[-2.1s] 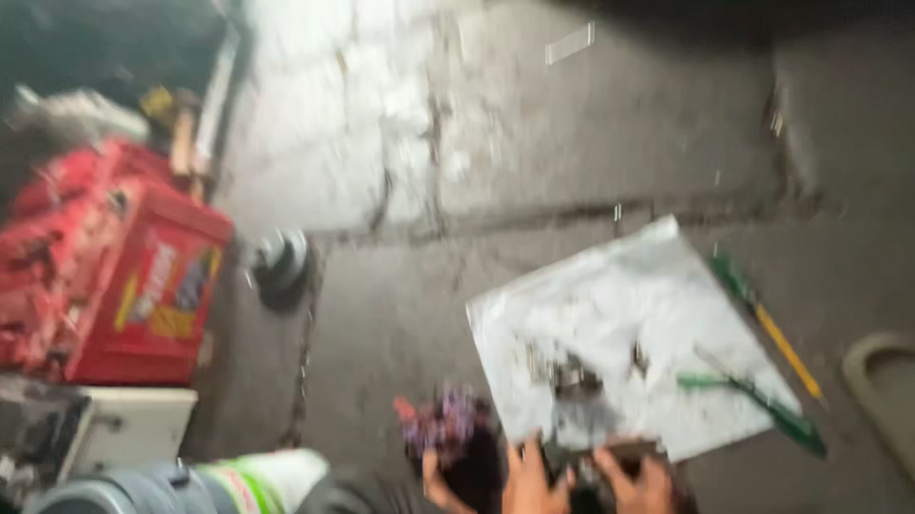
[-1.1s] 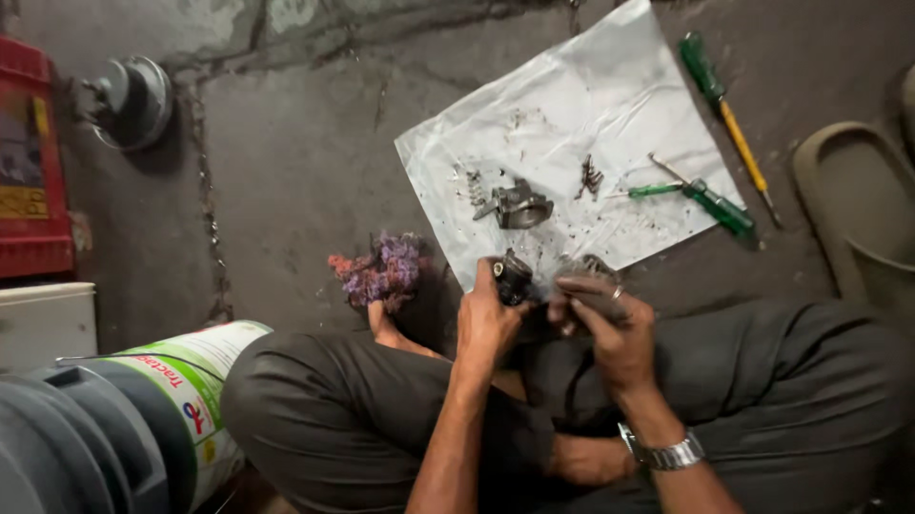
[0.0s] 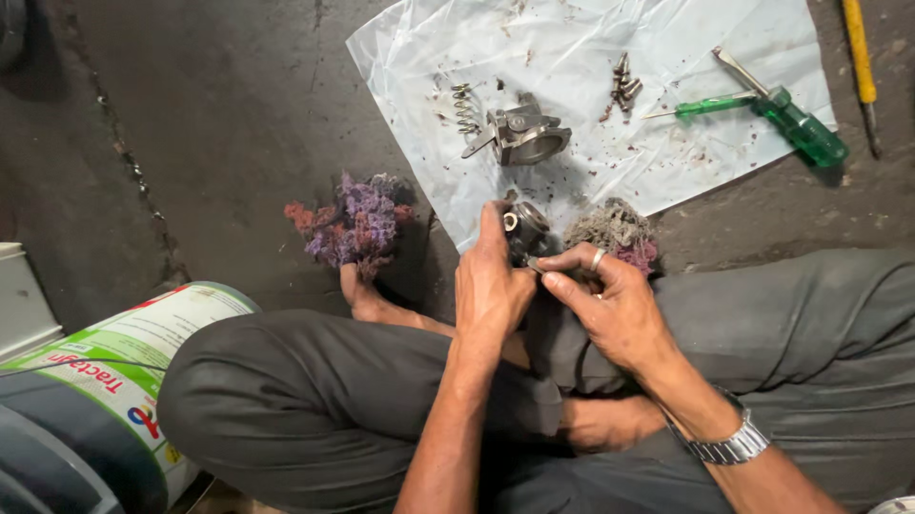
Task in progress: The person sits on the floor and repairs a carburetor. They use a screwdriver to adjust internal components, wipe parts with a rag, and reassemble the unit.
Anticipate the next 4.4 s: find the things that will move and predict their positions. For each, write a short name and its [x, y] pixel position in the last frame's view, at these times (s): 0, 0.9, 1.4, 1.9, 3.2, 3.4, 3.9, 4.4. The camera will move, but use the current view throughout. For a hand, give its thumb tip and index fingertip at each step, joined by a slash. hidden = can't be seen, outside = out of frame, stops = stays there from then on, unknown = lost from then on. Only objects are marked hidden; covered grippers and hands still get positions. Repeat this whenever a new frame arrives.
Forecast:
flat metal scraper blade: [543, 268] [542, 257] [527, 259] hidden hidden [514, 246] hidden hidden
left hand: [531, 258]/[508, 207] [540, 251]/[509, 200] [535, 250]/[507, 204] [528, 244]/[504, 194] [520, 243]/[500, 193] [524, 242]/[501, 192] [514, 240]/[493, 198] [522, 242]/[490, 197]
right hand: [550, 283]/[542, 271] [558, 266]/[549, 258] [540, 270]/[534, 264] [533, 260]/[531, 257] [522, 258]/[517, 253] [527, 254]/[523, 251] [526, 248]/[524, 249] [538, 242]/[535, 232]

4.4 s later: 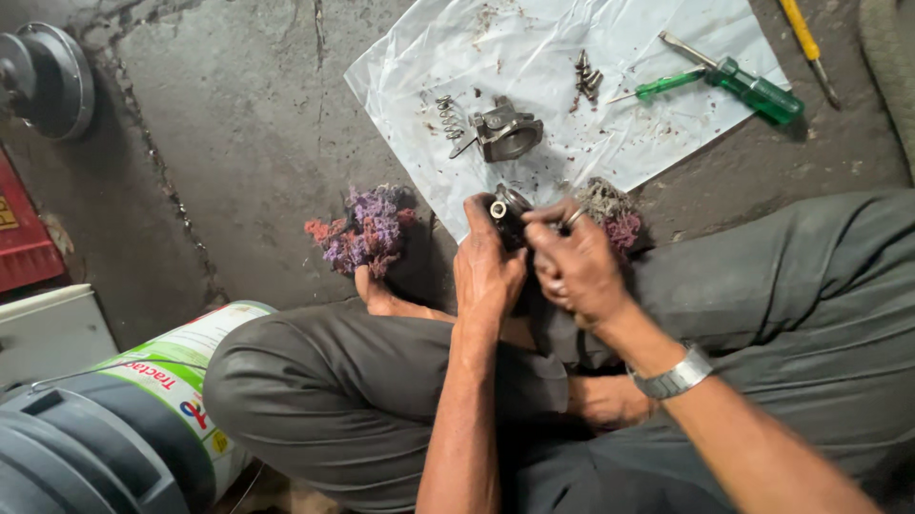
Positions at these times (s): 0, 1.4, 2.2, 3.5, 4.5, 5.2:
flat metal scraper blade: hidden hidden hidden [522, 255] [539, 230] [544, 204]
left hand: [523, 237]/[488, 198] [520, 240]/[483, 188] [504, 243]/[478, 191] [524, 253]/[479, 197] [537, 238]/[484, 192] [529, 231]/[483, 178]
right hand: [534, 232]/[531, 224] [540, 248]/[539, 249] [521, 240]/[522, 243] [532, 263]/[531, 253] [547, 245]/[550, 234] [557, 222]/[558, 210]

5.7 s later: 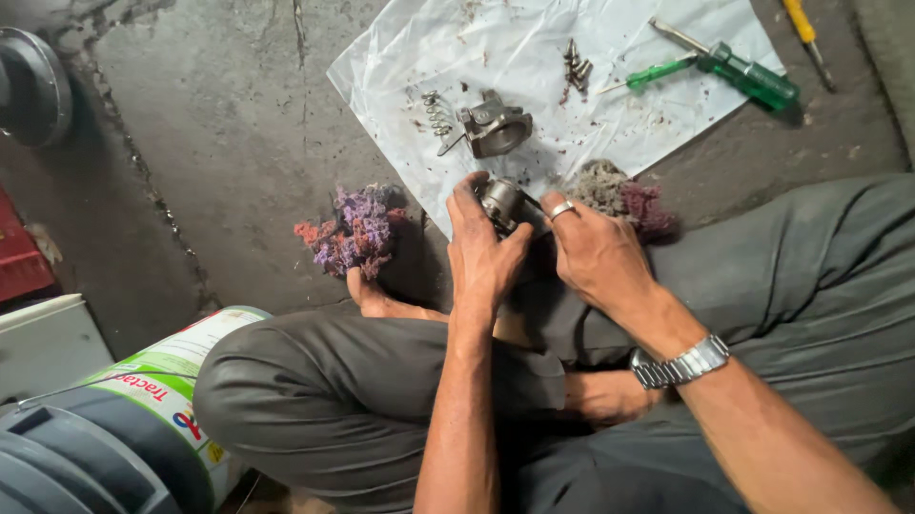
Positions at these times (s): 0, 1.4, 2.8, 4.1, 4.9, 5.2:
cylindrical carburetor body with diaphragm: [500, 204] [461, 174] [398, 234] [408, 229] [425, 206] [431, 187]
metal housing with lever: [496, 127] [496, 127] [496, 127] [496, 127] [571, 116] [568, 140]
metal coil spring: [436, 114] [436, 114] [436, 114] [442, 213] [446, 194] [451, 165]
flat metal scraper blade: [533, 203] [543, 309] [448, 304] stops
left hand: [526, 223]/[477, 172] [414, 200]/[472, 161] [348, 224]/[399, 199] [348, 226]/[411, 184] [369, 211]/[408, 170] [385, 195]/[415, 162]
right hand: [549, 218]/[541, 200] [554, 306]/[547, 310] [451, 109]/[448, 71] [523, 119]/[520, 70] [552, 137]/[555, 96] [566, 163]/[570, 128]

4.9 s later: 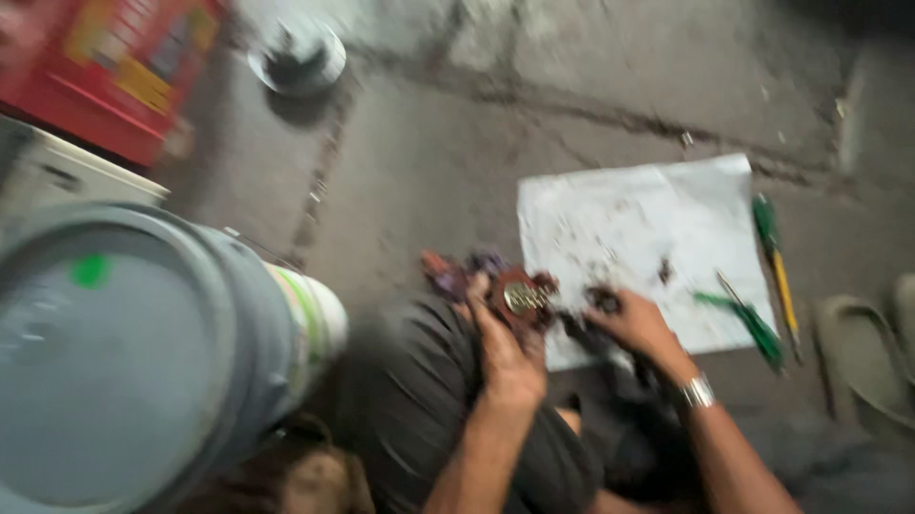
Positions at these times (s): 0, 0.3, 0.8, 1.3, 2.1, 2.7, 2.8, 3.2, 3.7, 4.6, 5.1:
cylindrical carburetor body with diaphragm: [518, 298] [516, 290] [534, 297] [555, 309] [565, 309] [566, 303] [572, 303] [579, 305] [589, 311] [584, 313] [549, 305]
metal housing with lever: [599, 306] [582, 322] [617, 325] [627, 318] [641, 325] [649, 332] [656, 334] [667, 339] [675, 347] [688, 342] [635, 319]
metal coil spring: [530, 300] [533, 285] [553, 295] [581, 318] [600, 326] [617, 331] [626, 335] [637, 339] [646, 348] hidden hidden
left hand: [477, 278]/[516, 269] [481, 276]/[511, 268] [499, 280]/[534, 272] [531, 289]/[560, 285] [562, 291]/[566, 299] [586, 289]/[572, 311] [592, 290]/[580, 310] [600, 290]/[584, 303] [612, 300]/[595, 302] [603, 301]/[593, 297] [555, 290]/[560, 301]
right hand: [585, 311]/[593, 287] [580, 337]/[586, 315] [635, 341]/[622, 324] [628, 337]/[628, 309] [617, 351]/[631, 316] [651, 350]/[648, 322] [659, 354]/[655, 318] [661, 356]/[653, 324] [668, 361]/[665, 316] [662, 368]/[676, 331] [607, 349]/[620, 311]

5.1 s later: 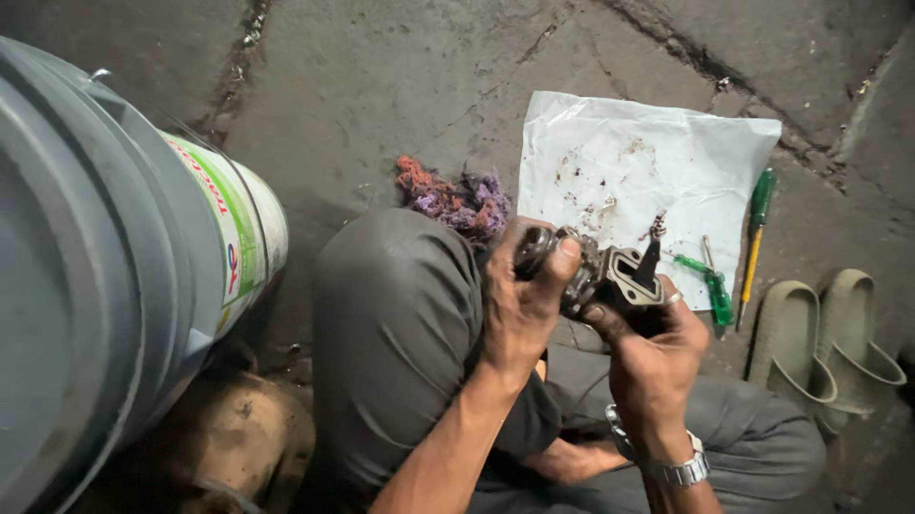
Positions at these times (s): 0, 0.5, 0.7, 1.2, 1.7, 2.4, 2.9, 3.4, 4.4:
cylindrical carburetor body with diaphragm: [552, 260] [549, 256] [552, 255] [554, 249] [548, 247] [542, 244] [514, 244] [524, 241] [538, 340]
metal housing with lever: [625, 283] [620, 282] [631, 277] [634, 270] [625, 264] [613, 260] [570, 255] [568, 250] [562, 298]
left hand: [571, 248]/[560, 254] [577, 243]/[559, 253] [578, 241]/[560, 254] [581, 234]/[564, 249] [578, 232]/[566, 245] [578, 240]/[557, 238] [557, 251]/[532, 246] [568, 211]/[529, 187] [542, 285]/[553, 272]
right hand: [590, 310]/[613, 273] [582, 313]/[602, 275] [593, 310]/[612, 275] [595, 296]/[617, 262] [603, 293]/[608, 274] [583, 287]/[593, 257] [556, 286]/[549, 265] [557, 239]/[553, 219] [563, 333]/[559, 289]

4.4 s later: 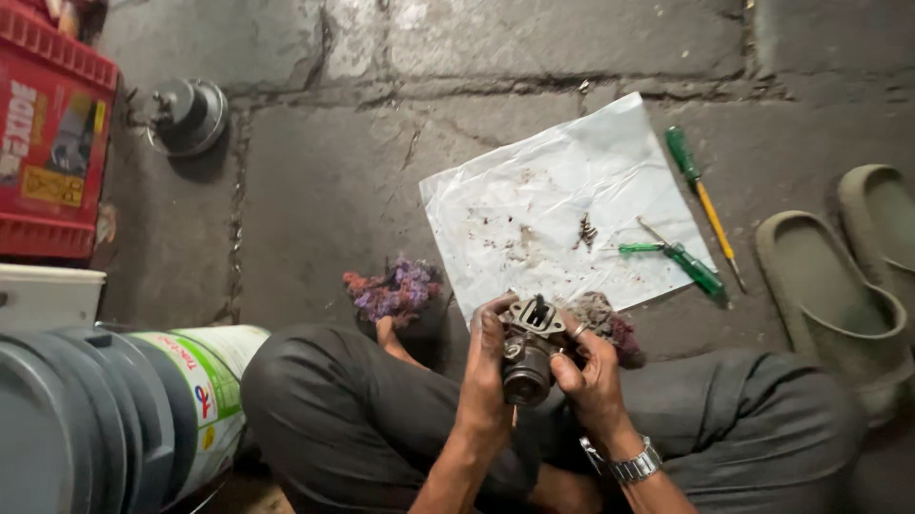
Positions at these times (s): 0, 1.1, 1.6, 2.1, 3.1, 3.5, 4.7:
cylindrical carburetor body with diaphragm: [526, 371] [542, 376] [581, 358] [575, 377] [534, 344] [513, 357] [503, 368]
metal housing with lever: [535, 324] [542, 343] [519, 336] [524, 321] [505, 327] [485, 335] [474, 339]
left hand: [484, 322]/[513, 304] [521, 315]/[531, 318] [529, 313]/[531, 304] [520, 300]/[535, 299] [474, 307]/[505, 310] [446, 320]/[489, 312] [454, 328]/[485, 337]
right hand: [554, 356]/[550, 314] [525, 421]/[537, 362] [574, 390]/[590, 323] [572, 385]/[574, 331] [541, 368]/[531, 306] [514, 383]/[502, 320] [503, 395]/[491, 334]

